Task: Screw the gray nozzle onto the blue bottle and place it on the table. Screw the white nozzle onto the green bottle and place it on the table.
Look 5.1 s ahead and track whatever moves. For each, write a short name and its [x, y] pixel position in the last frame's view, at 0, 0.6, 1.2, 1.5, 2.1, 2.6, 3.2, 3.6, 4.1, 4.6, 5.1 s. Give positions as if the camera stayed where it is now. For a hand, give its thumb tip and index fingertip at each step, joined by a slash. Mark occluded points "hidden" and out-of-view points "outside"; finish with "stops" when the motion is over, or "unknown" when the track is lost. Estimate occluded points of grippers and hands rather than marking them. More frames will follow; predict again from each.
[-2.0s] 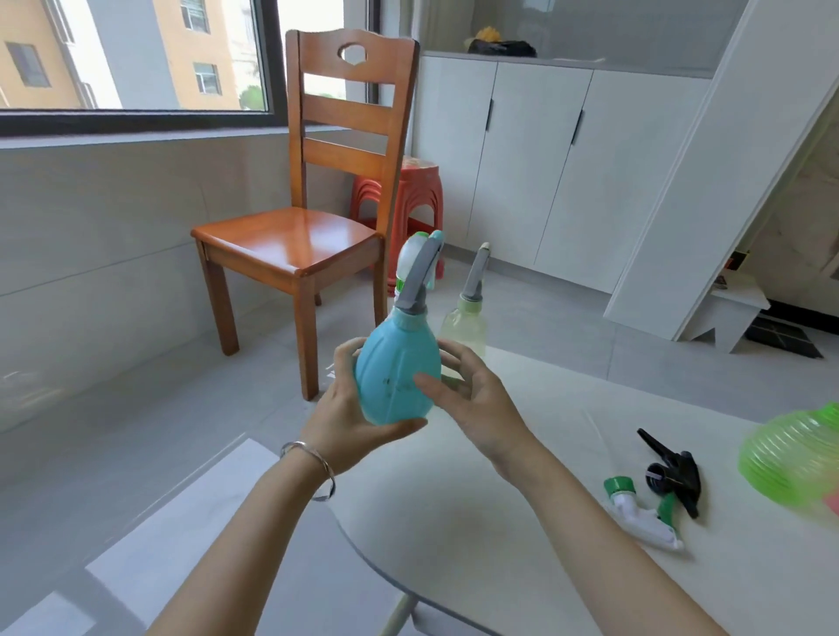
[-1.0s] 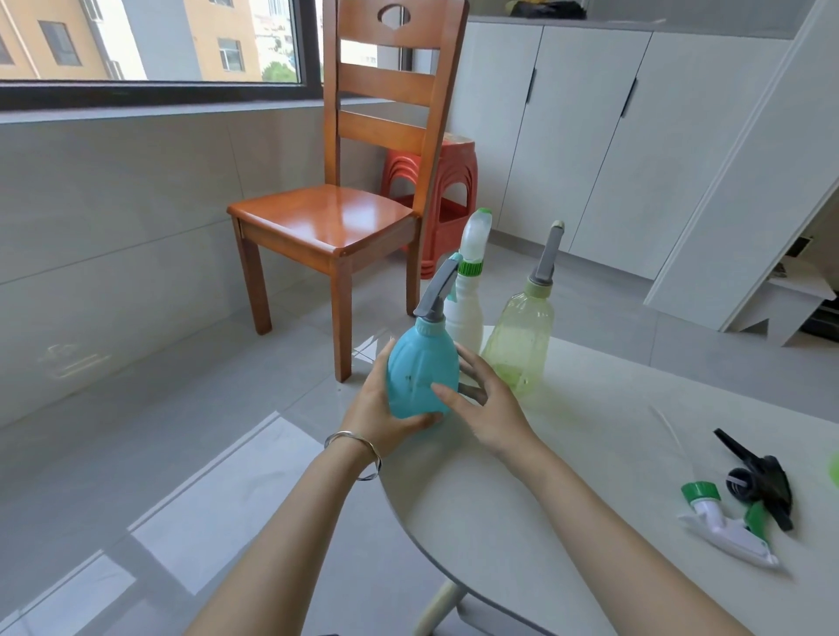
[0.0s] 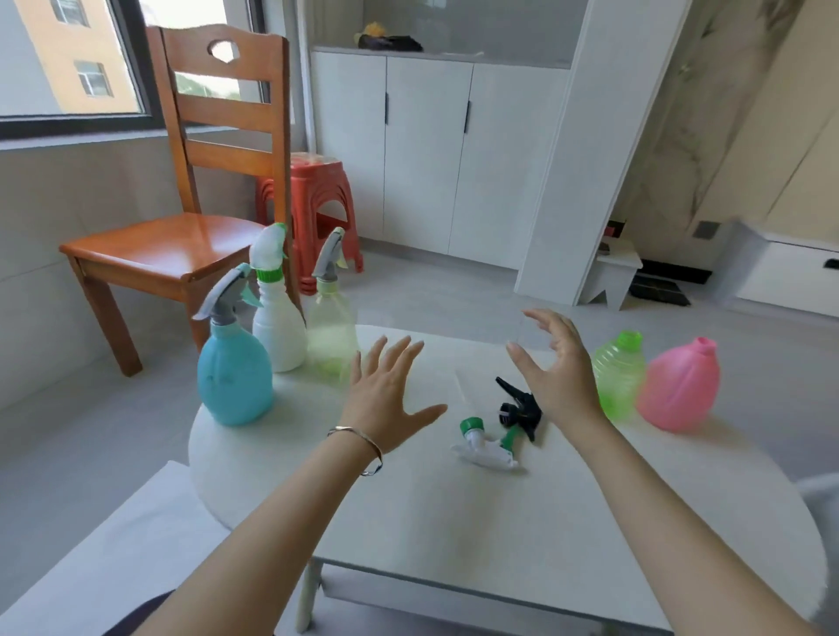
green ribbed bottle: [616, 378] [605, 380] [547, 361] [474, 365] [366, 368] [351, 349] [367, 353] [371, 352] [413, 376] [416, 386] [422, 377]
white spray nozzle with green collar: [486, 449] [486, 449] [486, 449] [486, 449] [481, 442] [490, 375] [544, 366] [556, 367] [521, 363] stops
left hand: [447, 401]/[422, 337] [532, 400]/[499, 344] [507, 362]/[467, 341] [472, 344]/[474, 351] [354, 351]/[356, 356] [329, 331]/[340, 336] [350, 333]/[355, 341] [355, 333]/[358, 340] [405, 352]/[403, 353] [401, 339]/[409, 361] [415, 359]/[404, 341]
right hand: [509, 345]/[520, 313] [598, 368]/[652, 344] [551, 345]/[584, 328] [487, 354]/[498, 338] [464, 464]/[475, 395] [490, 357]/[483, 345] [527, 346]/[523, 343] [534, 352]/[536, 343] [499, 364]/[497, 350] [497, 366]/[488, 358] [501, 359]/[495, 358]

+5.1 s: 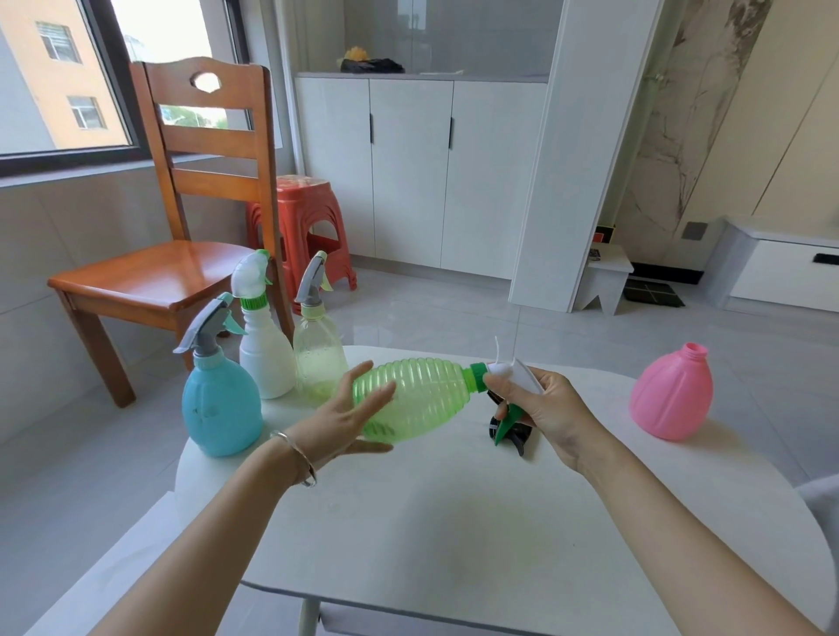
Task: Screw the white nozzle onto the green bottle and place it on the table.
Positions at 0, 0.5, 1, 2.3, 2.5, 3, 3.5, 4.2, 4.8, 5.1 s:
green ribbed bottle: [412, 397] [409, 400] [409, 403] [411, 416] [412, 423] [426, 412] [414, 401] [339, 375] [296, 419] [290, 418]
white spray nozzle with green collar: [511, 383] [508, 380] [504, 381] [504, 382] [501, 372] [472, 329] [449, 316] [369, 291] [293, 346] [292, 346]
left hand: [398, 384]/[390, 364] [406, 421]/[390, 372] [380, 370]/[390, 373] [391, 400]/[405, 386] [401, 415]/[412, 412] [433, 442]/[421, 387] [434, 435]/[410, 373] [334, 408]/[290, 329] [241, 422]/[186, 379] [235, 420]/[199, 384]
right hand: [486, 379]/[482, 377] [482, 378]/[482, 380] [477, 379]/[478, 382] [475, 390]/[471, 387] [468, 383]/[483, 361] [454, 344]/[437, 346] [435, 329]/[419, 334] [322, 380]/[339, 344] [261, 432]/[303, 381] [258, 429]/[297, 383]

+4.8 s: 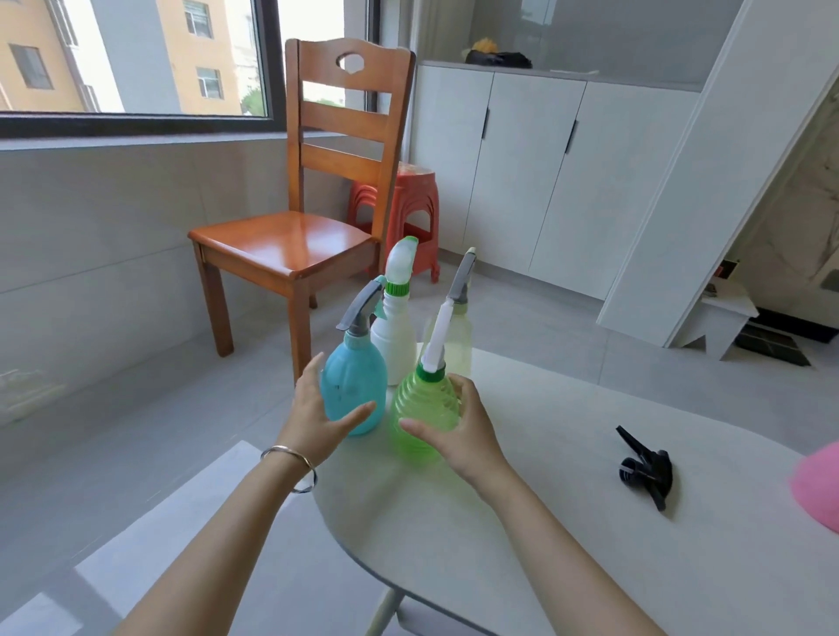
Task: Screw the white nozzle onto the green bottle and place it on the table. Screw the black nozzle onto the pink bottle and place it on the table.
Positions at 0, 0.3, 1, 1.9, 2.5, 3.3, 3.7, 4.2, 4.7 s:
pink bottle: [818, 485] [818, 485] [818, 485] [818, 485] [811, 461] [760, 444] [603, 412] [532, 396] [521, 389]
left hand: [374, 406]/[325, 352] [373, 404]/[335, 359] [375, 406]/[328, 355] [613, 434]/[556, 337] [726, 505]/[659, 410] [717, 495]/[655, 417] [719, 494]/[665, 408] [629, 467]/[568, 384] [614, 460]/[558, 376]
right hand: [398, 423]/[436, 378] [393, 418]/[432, 379] [392, 416]/[432, 376] [623, 394]/[670, 340] [825, 480]/outside [802, 465]/outside [686, 447]/[699, 422] [654, 488]/[664, 444] [632, 464]/[641, 472]

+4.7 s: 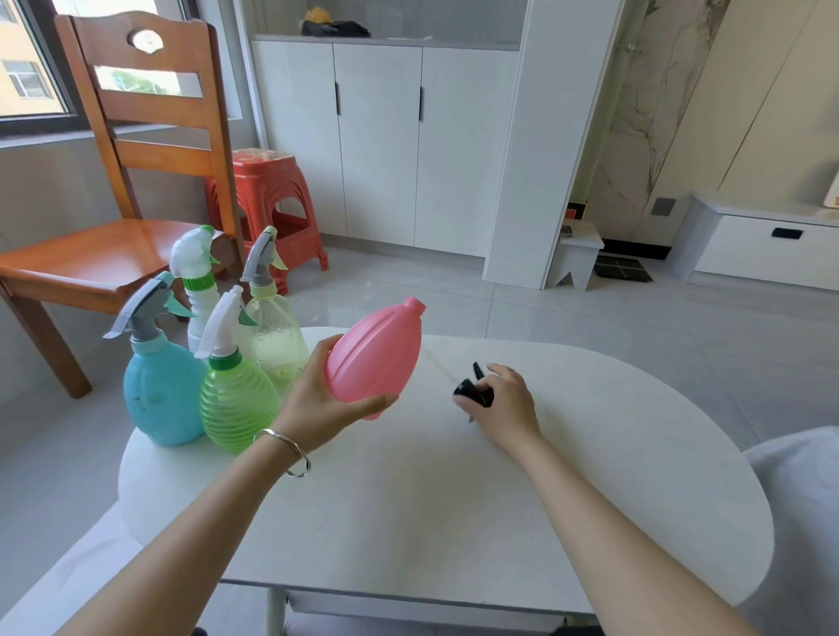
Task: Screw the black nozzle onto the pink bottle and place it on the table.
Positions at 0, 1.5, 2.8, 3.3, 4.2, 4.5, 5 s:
pink bottle: [375, 355] [386, 362] [409, 363] [409, 363] [403, 384] stops
black spray nozzle: [476, 391] [560, 349] [507, 373] [510, 370] [502, 385] stops
left hand: [394, 400]/[356, 335] [400, 400]/[363, 344] [373, 347]/[382, 333] [383, 363]/[378, 332] [386, 363]/[366, 339] [393, 385]/[370, 340] [389, 378]/[385, 357]
right hand: [456, 399]/[467, 404] [544, 337]/[538, 345] [481, 359]/[473, 359] [471, 360]/[469, 352] [463, 376]/[458, 372] stops

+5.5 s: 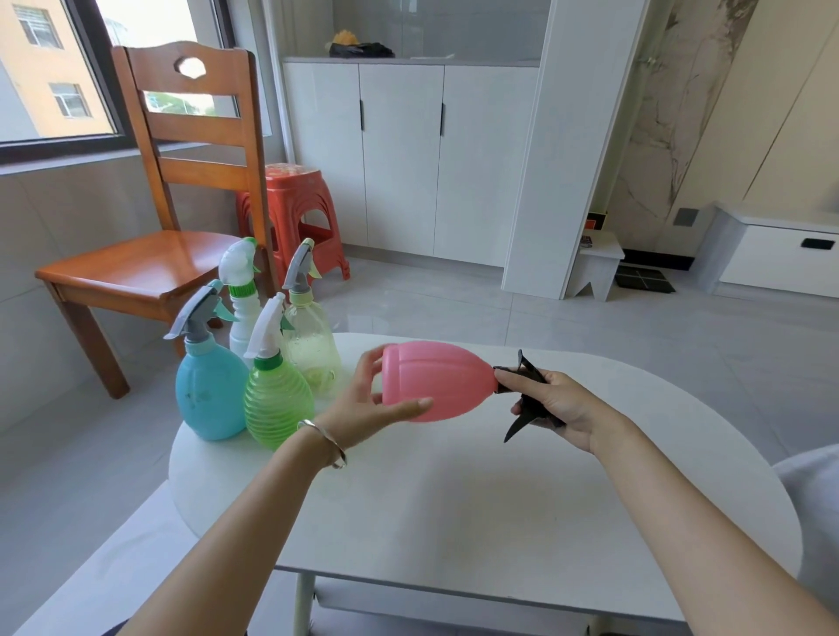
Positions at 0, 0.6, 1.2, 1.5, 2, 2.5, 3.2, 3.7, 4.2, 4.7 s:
pink bottle: [437, 380] [433, 395] [425, 379] [423, 394] [428, 376] [453, 418] [208, 398] [186, 461] [199, 459] [203, 456]
black spray nozzle: [528, 391] [525, 395] [520, 380] [520, 382] [474, 303] [485, 315] [189, 270] [182, 363] [192, 368] [198, 364]
left hand: [435, 398]/[400, 348] [426, 382]/[407, 366] [418, 390]/[399, 343] [412, 388]/[406, 365] [421, 379]/[424, 368] [461, 418]/[461, 390] [215, 423]/[196, 347] [197, 481]/[172, 432] [208, 476]/[182, 430] [219, 470]/[188, 415]
right hand: [493, 376]/[489, 376] [490, 384]/[485, 382] [490, 370]/[478, 369] [482, 375]/[480, 371] [520, 301]/[519, 315] [456, 322]/[445, 337] [232, 383]/[238, 344] [199, 462]/[215, 414] [210, 455]/[227, 412] [224, 446]/[236, 416]

